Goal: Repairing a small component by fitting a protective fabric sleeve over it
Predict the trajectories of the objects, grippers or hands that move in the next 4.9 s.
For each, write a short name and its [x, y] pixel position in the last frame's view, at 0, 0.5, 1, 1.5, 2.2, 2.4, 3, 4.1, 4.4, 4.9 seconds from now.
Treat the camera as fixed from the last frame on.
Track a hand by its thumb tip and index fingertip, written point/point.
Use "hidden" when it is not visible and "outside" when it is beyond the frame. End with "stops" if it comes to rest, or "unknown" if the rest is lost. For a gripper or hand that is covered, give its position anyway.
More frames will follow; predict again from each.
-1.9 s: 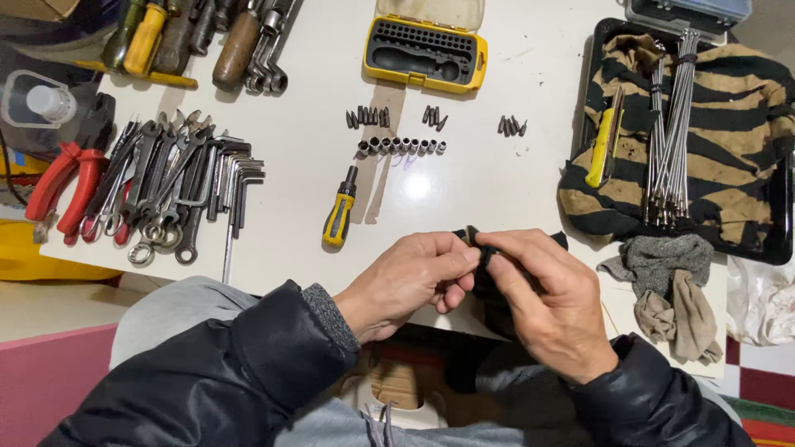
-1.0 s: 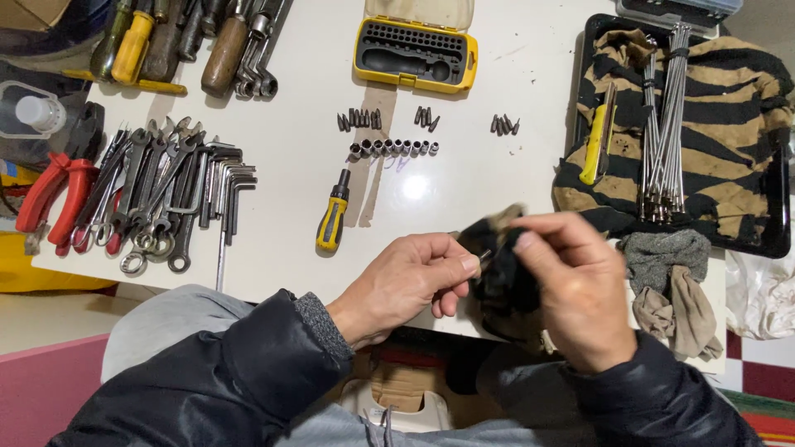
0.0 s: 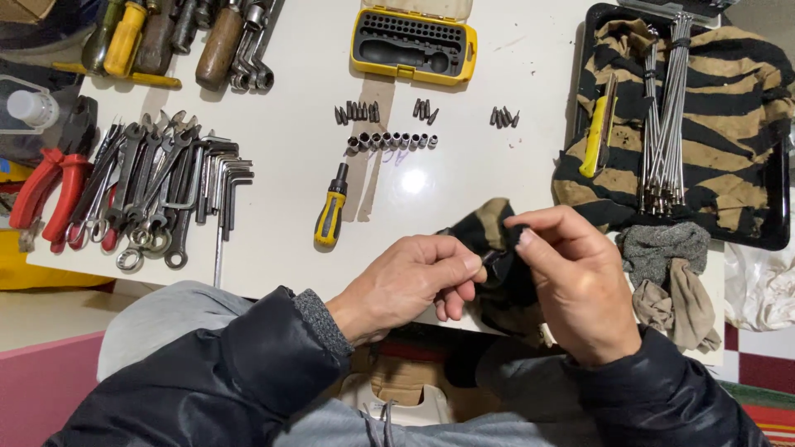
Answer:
black and tan striped cloth: [504, 267] [503, 268] [504, 273] [504, 276] [498, 279] [502, 272] [497, 274] [495, 285] [495, 286] [498, 295]
left hand: [476, 261]/[481, 282] [472, 248]/[478, 267] [473, 257]/[477, 274] [475, 251]/[478, 276] [477, 253]/[477, 270] [468, 245]/[476, 271] [472, 246]/[469, 277] [468, 265]/[462, 266] [472, 260]/[473, 273] [482, 267]/[458, 283]
right hand: [518, 237]/[511, 225] [514, 235]/[520, 226] [514, 235]/[519, 225] [518, 238]/[513, 220] [499, 250]/[491, 234] [519, 241]/[508, 227] [503, 259]/[497, 233] [492, 265]/[479, 255] [493, 266]/[496, 265] [494, 257]/[497, 281]

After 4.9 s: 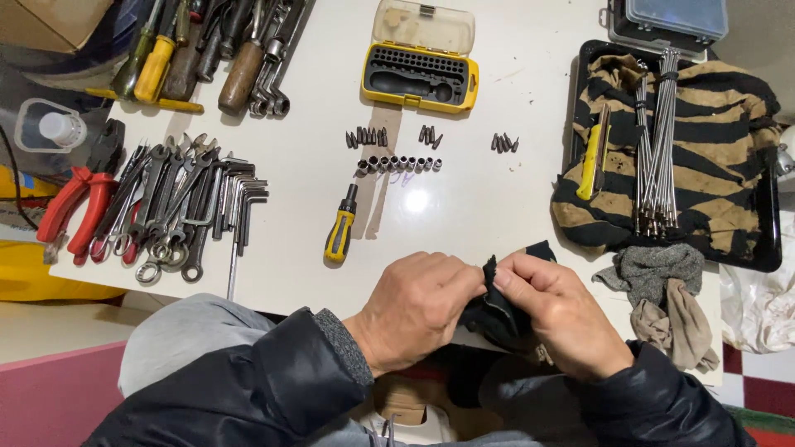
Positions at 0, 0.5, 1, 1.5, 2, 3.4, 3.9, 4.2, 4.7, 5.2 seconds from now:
black and tan striped cloth: [499, 310] [497, 298] [484, 304] [486, 301] [498, 301] [491, 292] [510, 293] [488, 301] [485, 291] [505, 288]
left hand: [483, 283]/[461, 297] [468, 260]/[461, 290] [468, 275]/[461, 300] [477, 265]/[471, 299] [472, 275]/[471, 283] [473, 261]/[466, 292] [474, 268]/[479, 290] [471, 269]/[468, 296] [471, 271]/[471, 286] [473, 270]/[472, 288]
right hand: [495, 274]/[498, 297] [509, 260]/[509, 248] [488, 289]/[493, 293] [497, 281]/[487, 276] [501, 268]/[495, 284] [502, 276]/[484, 253] [526, 260]/[526, 239] [486, 279]/[474, 261] [490, 282]/[477, 264] [526, 262]/[520, 236]

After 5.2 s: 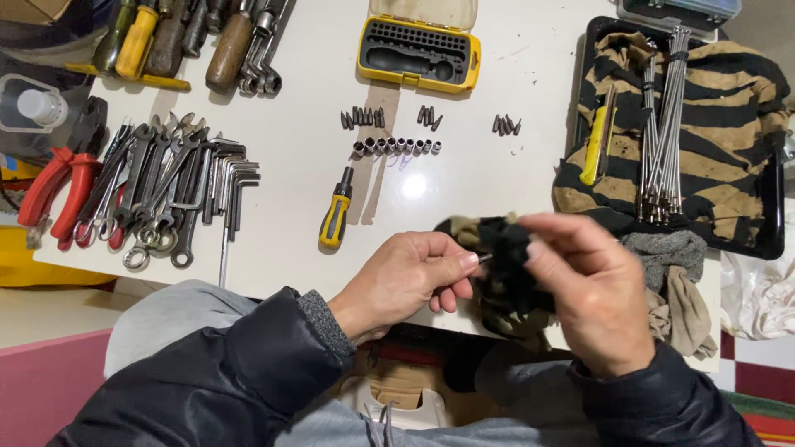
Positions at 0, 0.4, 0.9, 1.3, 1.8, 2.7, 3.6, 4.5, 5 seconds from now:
black and tan striped cloth: [507, 276] [505, 289] [503, 284] [493, 286] [488, 289] [484, 290] [503, 273] [499, 278] [494, 290]
left hand: [474, 258]/[473, 276] [486, 265]/[478, 282] [477, 260]/[476, 285] [477, 258]/[467, 288] [472, 250]/[471, 283] [468, 242]/[465, 283] [472, 251]/[472, 271] [478, 251]/[479, 279] [482, 268]/[469, 276]
right hand: [530, 249]/[523, 223] [511, 258]/[507, 242] [516, 250]/[513, 234] [494, 274]/[487, 256] [493, 268]/[481, 254] [495, 265]/[483, 254] [518, 248]/[503, 232] [515, 256]/[512, 242] [498, 259]/[494, 271]

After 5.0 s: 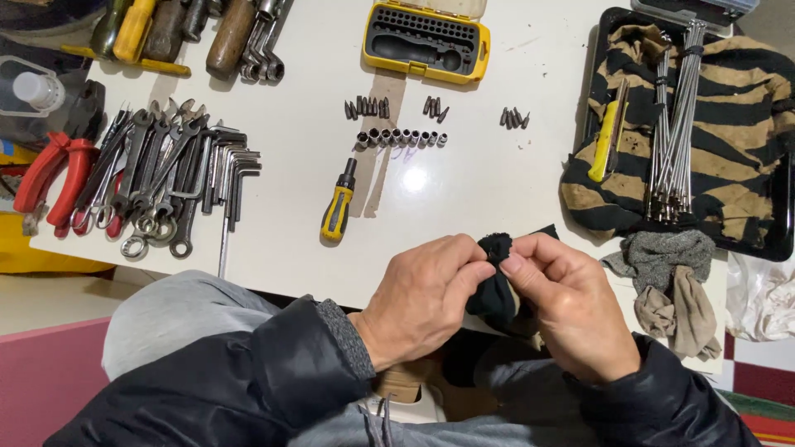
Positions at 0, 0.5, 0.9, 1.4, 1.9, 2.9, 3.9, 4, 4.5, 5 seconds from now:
black and tan striped cloth: [499, 288] [496, 288] [512, 281] [510, 276] [516, 276] [510, 267] [502, 278] [512, 264] [514, 273] [517, 270]
left hand: [489, 266]/[475, 273] [485, 261]/[473, 290] [497, 269]/[496, 266] [490, 261]/[487, 270] [491, 267]/[494, 282] [487, 261]/[491, 278] [484, 260]/[490, 272] [481, 256]/[491, 272] [486, 257]/[492, 274] [488, 256]/[494, 278]
right hand: [504, 256]/[499, 269] [503, 264]/[499, 270] [526, 249]/[522, 254] [528, 243]/[524, 248] [533, 238]/[534, 224] [527, 241]/[529, 236] [513, 254]/[514, 250] [534, 245]/[535, 231] [531, 244]/[532, 237] [538, 236]/[543, 231]

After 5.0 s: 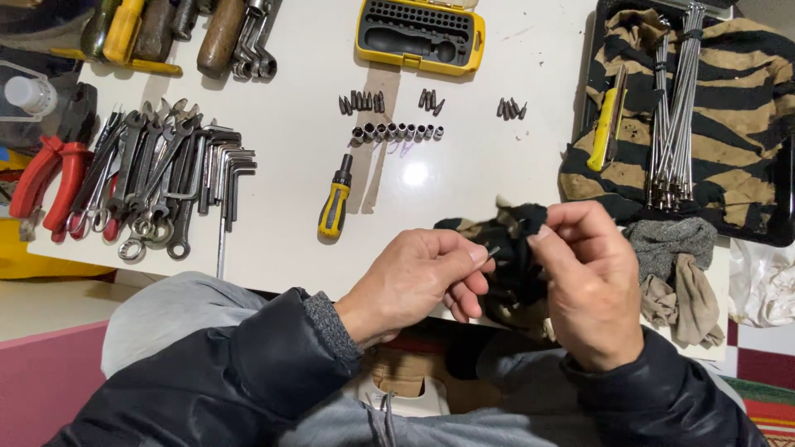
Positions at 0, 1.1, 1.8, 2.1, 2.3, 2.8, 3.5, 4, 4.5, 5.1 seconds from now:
black and tan striped cloth: [514, 263] [497, 256] [491, 267] [514, 263] [495, 275] [494, 274] [492, 277] [488, 273] [490, 280] [494, 277]
small metal screwdriver bit: [493, 251] [494, 247] [492, 250] [491, 251] hidden hidden hidden [478, 245] hidden hidden
left hand: [485, 250]/[492, 272] [486, 252]/[486, 272] [485, 253]/[475, 289] [482, 250]/[488, 278] [480, 246]/[483, 275] [479, 249]/[477, 274] [477, 240]/[470, 279] [468, 230]/[465, 270] [478, 254]/[471, 267] [483, 251]/[476, 289]
right hand: [535, 228]/[540, 223] [516, 255]/[513, 245] [505, 259]/[498, 252] [537, 238]/[536, 221] [502, 255]/[490, 236] [499, 262]/[488, 247] [500, 271]/[491, 259] [494, 257]/[470, 261] [495, 259]/[508, 290] [502, 270]/[505, 288]

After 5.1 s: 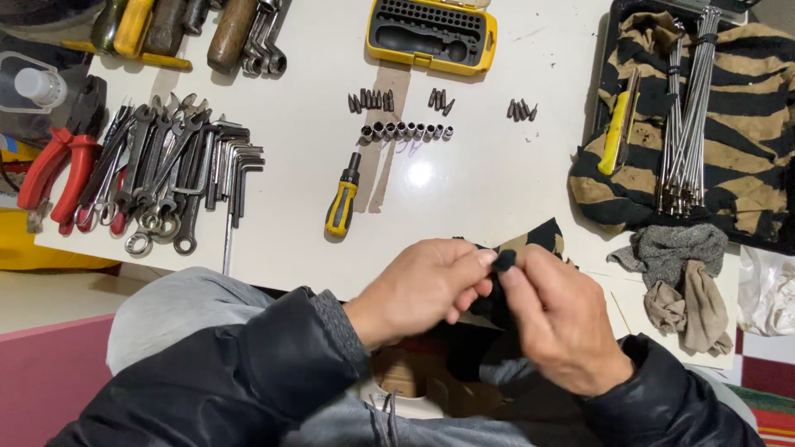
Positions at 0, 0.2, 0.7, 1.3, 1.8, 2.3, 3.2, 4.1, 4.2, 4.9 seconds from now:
black and tan striped cloth: [502, 281] [505, 291] [497, 285] [497, 277] [502, 283] [498, 283] [507, 269] [510, 277] [503, 277] [517, 264]
small metal screwdriver bit: hidden hidden hidden hidden [506, 267] hidden hidden [508, 258] [501, 251] [473, 239]
left hand: [492, 254]/[483, 292] [504, 269]/[475, 279] [487, 248]/[474, 280] [480, 239]/[470, 272] [496, 254]/[480, 286] [483, 253]/[470, 285] [490, 249]/[477, 273] [499, 265]/[493, 270] [497, 255]/[493, 258] [470, 236]/[491, 222]
right hand: [510, 274]/[513, 292] [509, 261]/[520, 282] [500, 270]/[497, 244] [514, 265]/[498, 240] [513, 266]/[507, 256] [506, 270]/[500, 258] [526, 252]/[528, 235] [525, 256]/[518, 233] [513, 264]/[512, 248] [540, 251]/[538, 227]

